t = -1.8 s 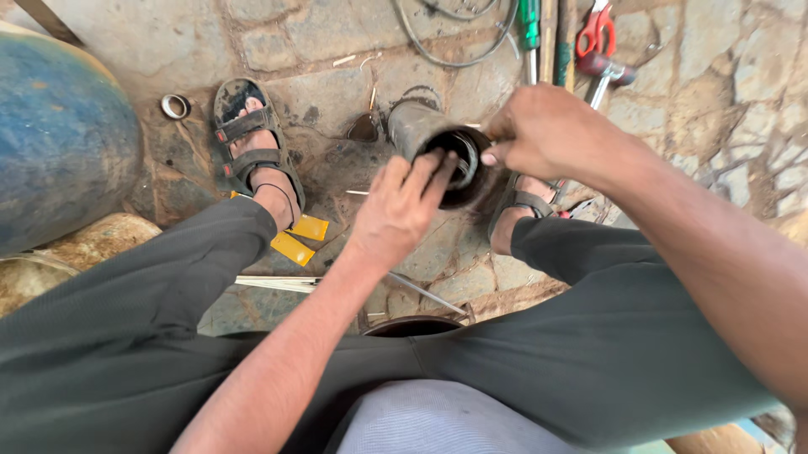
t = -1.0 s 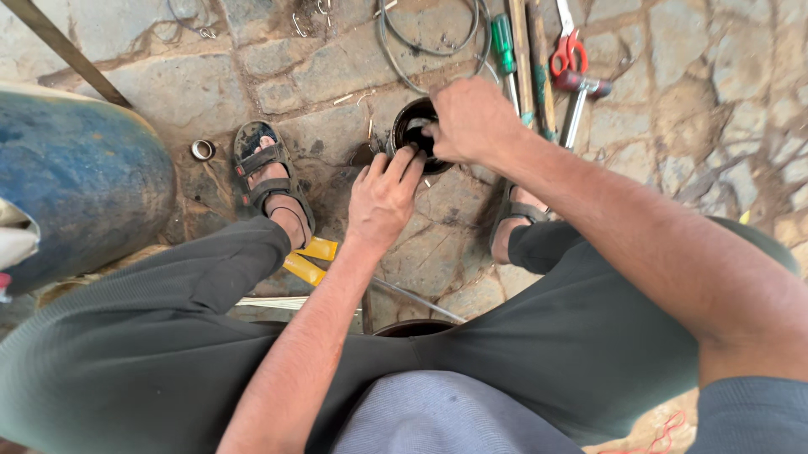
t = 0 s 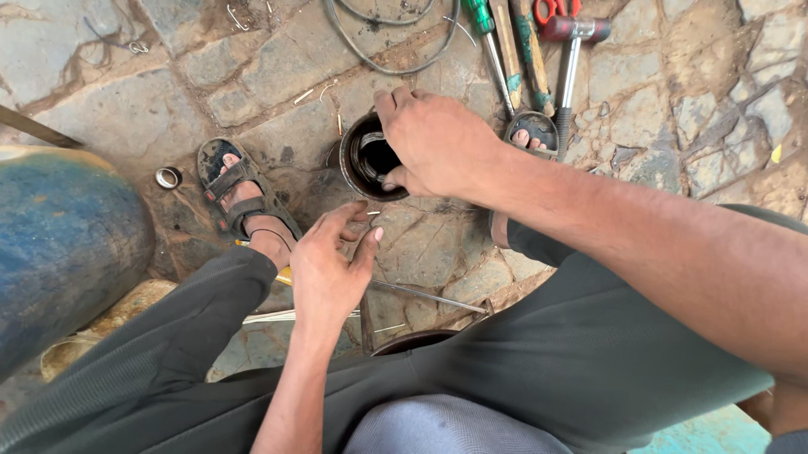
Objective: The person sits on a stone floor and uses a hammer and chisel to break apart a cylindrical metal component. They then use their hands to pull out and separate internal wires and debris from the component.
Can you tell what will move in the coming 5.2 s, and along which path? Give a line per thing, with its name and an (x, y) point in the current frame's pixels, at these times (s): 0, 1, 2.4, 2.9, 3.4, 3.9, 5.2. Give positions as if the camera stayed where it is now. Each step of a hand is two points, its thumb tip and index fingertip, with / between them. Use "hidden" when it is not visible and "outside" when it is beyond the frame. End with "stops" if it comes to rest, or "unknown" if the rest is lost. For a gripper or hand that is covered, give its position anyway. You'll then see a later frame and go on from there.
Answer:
cylindrical metal motor housing: (372, 158) (371, 151) (366, 148) (376, 152) (377, 148) (384, 141) (381, 123)
left hand: (376, 232)/(360, 204) (369, 168)/(362, 138) (363, 168)/(354, 138) (372, 163)/(363, 136) (376, 164)/(359, 141) (381, 162)/(365, 145) (383, 141)/(359, 147)
right hand: (393, 189)/(397, 98) (394, 169)/(391, 106) (390, 165)/(389, 108) (401, 156)/(370, 103) (389, 138)/(405, 112) (386, 133)/(406, 107) (394, 124)/(418, 101)

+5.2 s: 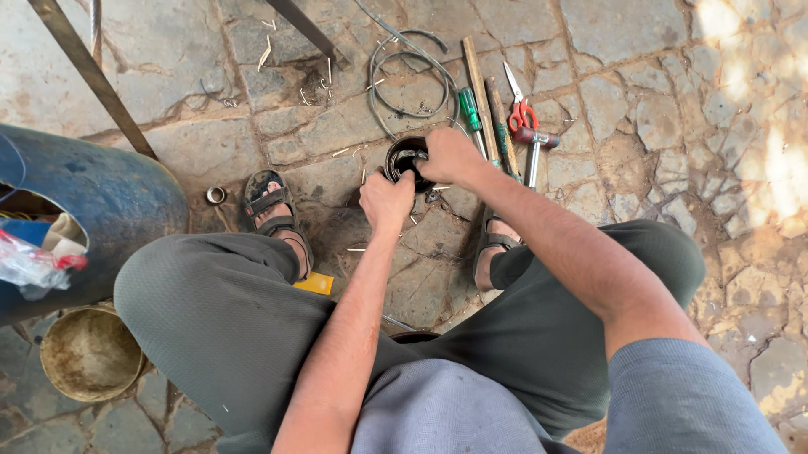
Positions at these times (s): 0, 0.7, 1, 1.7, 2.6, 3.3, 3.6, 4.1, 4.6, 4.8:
cylindrical metal motor housing: (408, 163) (413, 168) (410, 168) (410, 169) (417, 167) (414, 167) (415, 165) (421, 162) (429, 154) (433, 151)
wooden stick chisel with green patches: (501, 129) (501, 129) (501, 129) (501, 129) (501, 129) (501, 129) (531, 137) (568, 183) (482, 134) (416, 159)
left hand: (408, 173)/(388, 180) (399, 161)/(402, 145) (393, 160)/(400, 141) (386, 202)/(401, 176) (411, 179)/(397, 150) (402, 149)/(395, 149) (415, 136)/(405, 134) (462, 190)/(442, 162) (424, 152)/(436, 131) (345, 145)/(373, 126)
right hand: (416, 164)/(434, 152) (419, 165)/(433, 158) (421, 169)/(437, 161) (428, 203)/(421, 178) (693, 110)/(698, 116) (504, 172)/(530, 164) (536, 169)/(532, 174) (499, 185)/(498, 182) (554, 174)/(554, 144) (545, 193)/(530, 162)

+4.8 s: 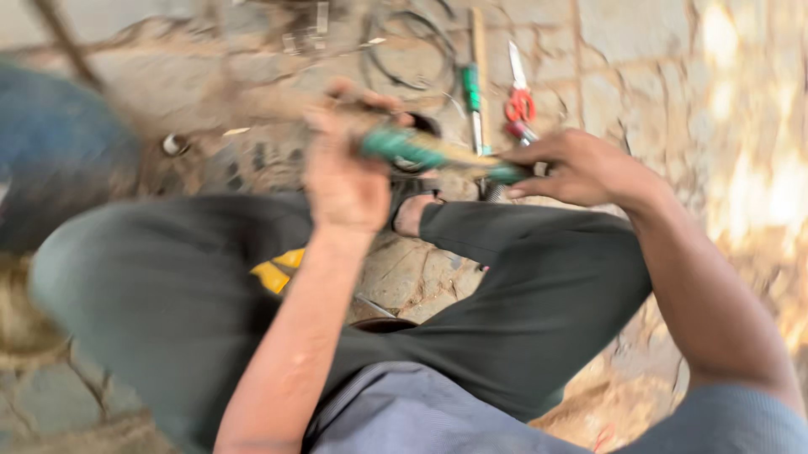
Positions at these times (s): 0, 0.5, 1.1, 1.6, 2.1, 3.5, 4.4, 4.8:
wooden stick chisel with green patches: (398, 148) (340, 150) (385, 179) (385, 187) (384, 190) (377, 212) (412, 117) (464, 144)
red-headed mallet with black grip: (523, 137) (523, 137) (566, 146) (532, 145) (507, 181) (474, 204) (462, 283) (364, 283)
left hand: (319, 122)/(353, 105) (378, 130)/(370, 137) (451, 132)/(435, 160) (452, 145)/(427, 188) (445, 149)/(418, 182) (441, 174)/(420, 204) (488, 117)/(453, 128) (511, 173)/(470, 160)
right hand: (526, 198)/(514, 163) (486, 181)/(500, 193) (567, 187)/(566, 172) (535, 201)/(528, 170) (521, 240)/(512, 224) (507, 265)/(497, 231) (464, 331)/(476, 305) (382, 318)/(395, 299)

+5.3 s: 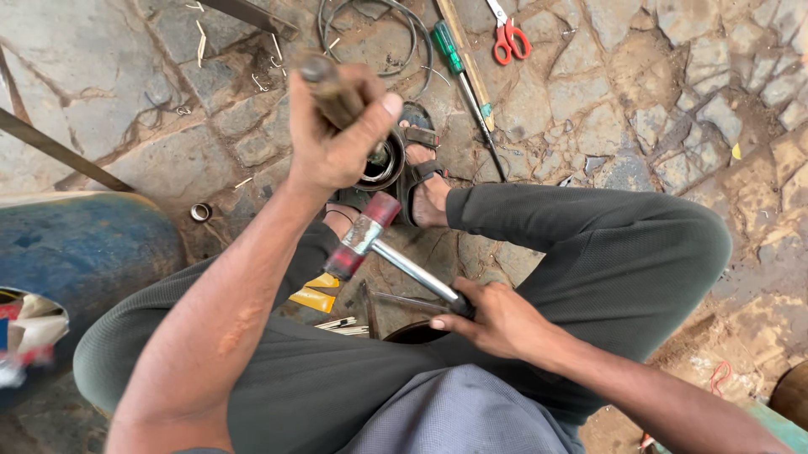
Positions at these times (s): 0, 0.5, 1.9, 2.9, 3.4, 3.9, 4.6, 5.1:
wooden stick chisel with green patches: (343, 107) (308, 100) (399, 113) (355, 246) (374, 242) (386, 245) (400, 239) (395, 242)
red-headed mallet with black grip: (417, 272) (453, 288) (404, 258) (463, 252) (464, 260) (485, 266) (471, 253) (471, 234)
left hand: (388, 106)/(359, 80) (345, 72)/(340, 97) (442, 115)/(411, 110) (388, 316)/(363, 286) (386, 313)/(391, 285) (386, 317)/(403, 291) (467, 298)/(433, 274) (458, 297)/(439, 266)
right hand: (437, 324)/(452, 299) (464, 294)/(485, 267) (427, 288)/(429, 260) (480, 240)/(458, 271) (482, 239)/(460, 269) (501, 246)/(479, 276) (485, 243)/(482, 274) (484, 246)/(477, 273)

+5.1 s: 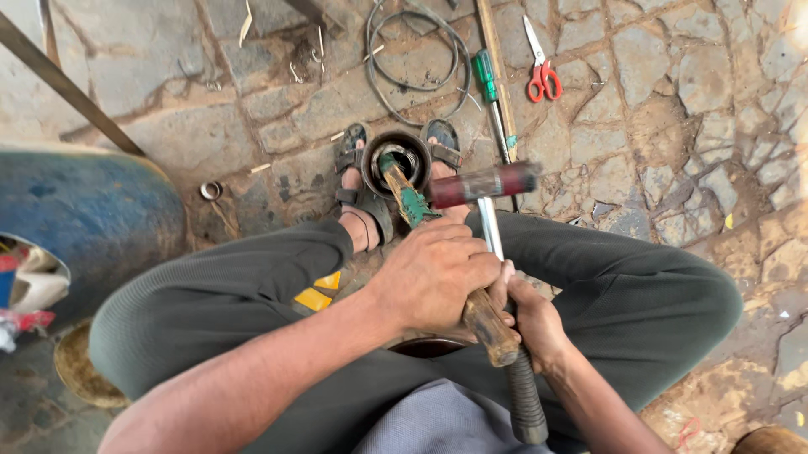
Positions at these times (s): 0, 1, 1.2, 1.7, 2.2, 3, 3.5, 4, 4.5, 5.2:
wooden stick chisel with green patches: (444, 255) (460, 246) (446, 235) (474, 248) (500, 264) (468, 170) (445, 100) (413, 60) (431, 81) (457, 109)
red-headed mallet with black grip: (497, 259) (531, 131) (472, 87) (498, 66) (707, 195) (653, 217) outside (804, 163) (670, 160) outside
left hand: (501, 319)/(487, 285) (538, 277)/(505, 274) (536, 254)/(498, 256) (592, 283)/(531, 288) (613, 308)/(559, 286) (488, 158)/(479, 148) (497, 68)/(470, 100) (470, 37)/(434, 67) (474, 69)/(455, 94) (516, 81)/(487, 120)
right hand: (508, 272)/(499, 298) (537, 159)/(535, 116) (483, 119)/(458, 80) (511, 87)/(468, 61) (707, 218)/(674, 196) (672, 277)/(657, 163) outside outside (710, 231)/(703, 123) outside

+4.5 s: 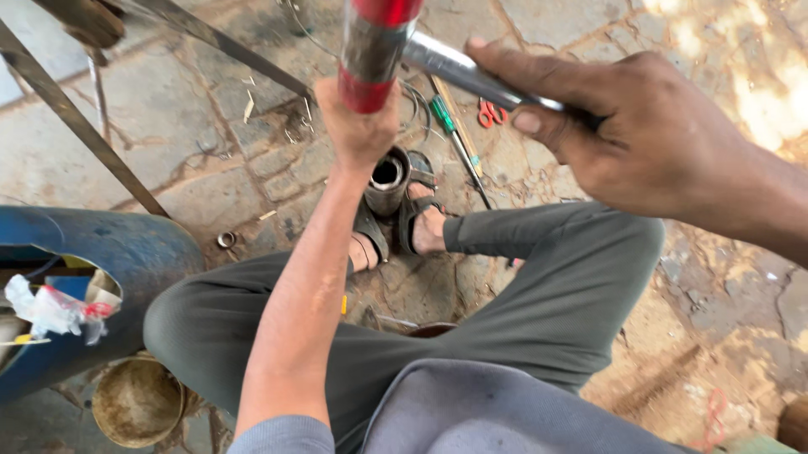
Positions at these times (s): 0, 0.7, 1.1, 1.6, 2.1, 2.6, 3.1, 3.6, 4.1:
wooden stick chisel with green patches: (374, 90) (393, 104) (375, 119) (362, 116) (350, 147) (363, 194) (357, 162) (354, 164) (345, 167)
red-headed mallet with black grip: (499, 88) (552, 58) (522, 92) (502, 76) (508, 156) (456, 177) (476, 168) (492, 192) (446, 215)
left hand: (397, 78)/(392, 98) (423, 78)/(415, 110) (409, 91)/(397, 107) (388, 95)/(377, 126) (365, 146)/(368, 151) (386, 174)/(374, 197) (385, 163)/(361, 179) (375, 186)/(348, 185) (368, 183)/(339, 187)
right hand: (536, 125)/(504, 64) (597, 103)/(559, 32) (564, 129)/(527, 60) (538, 115)/(503, 32) (510, 171)/(499, 124) (461, 184)/(438, 162) (476, 175)/(467, 145) (490, 198)/(490, 169) (449, 225)/(446, 194)

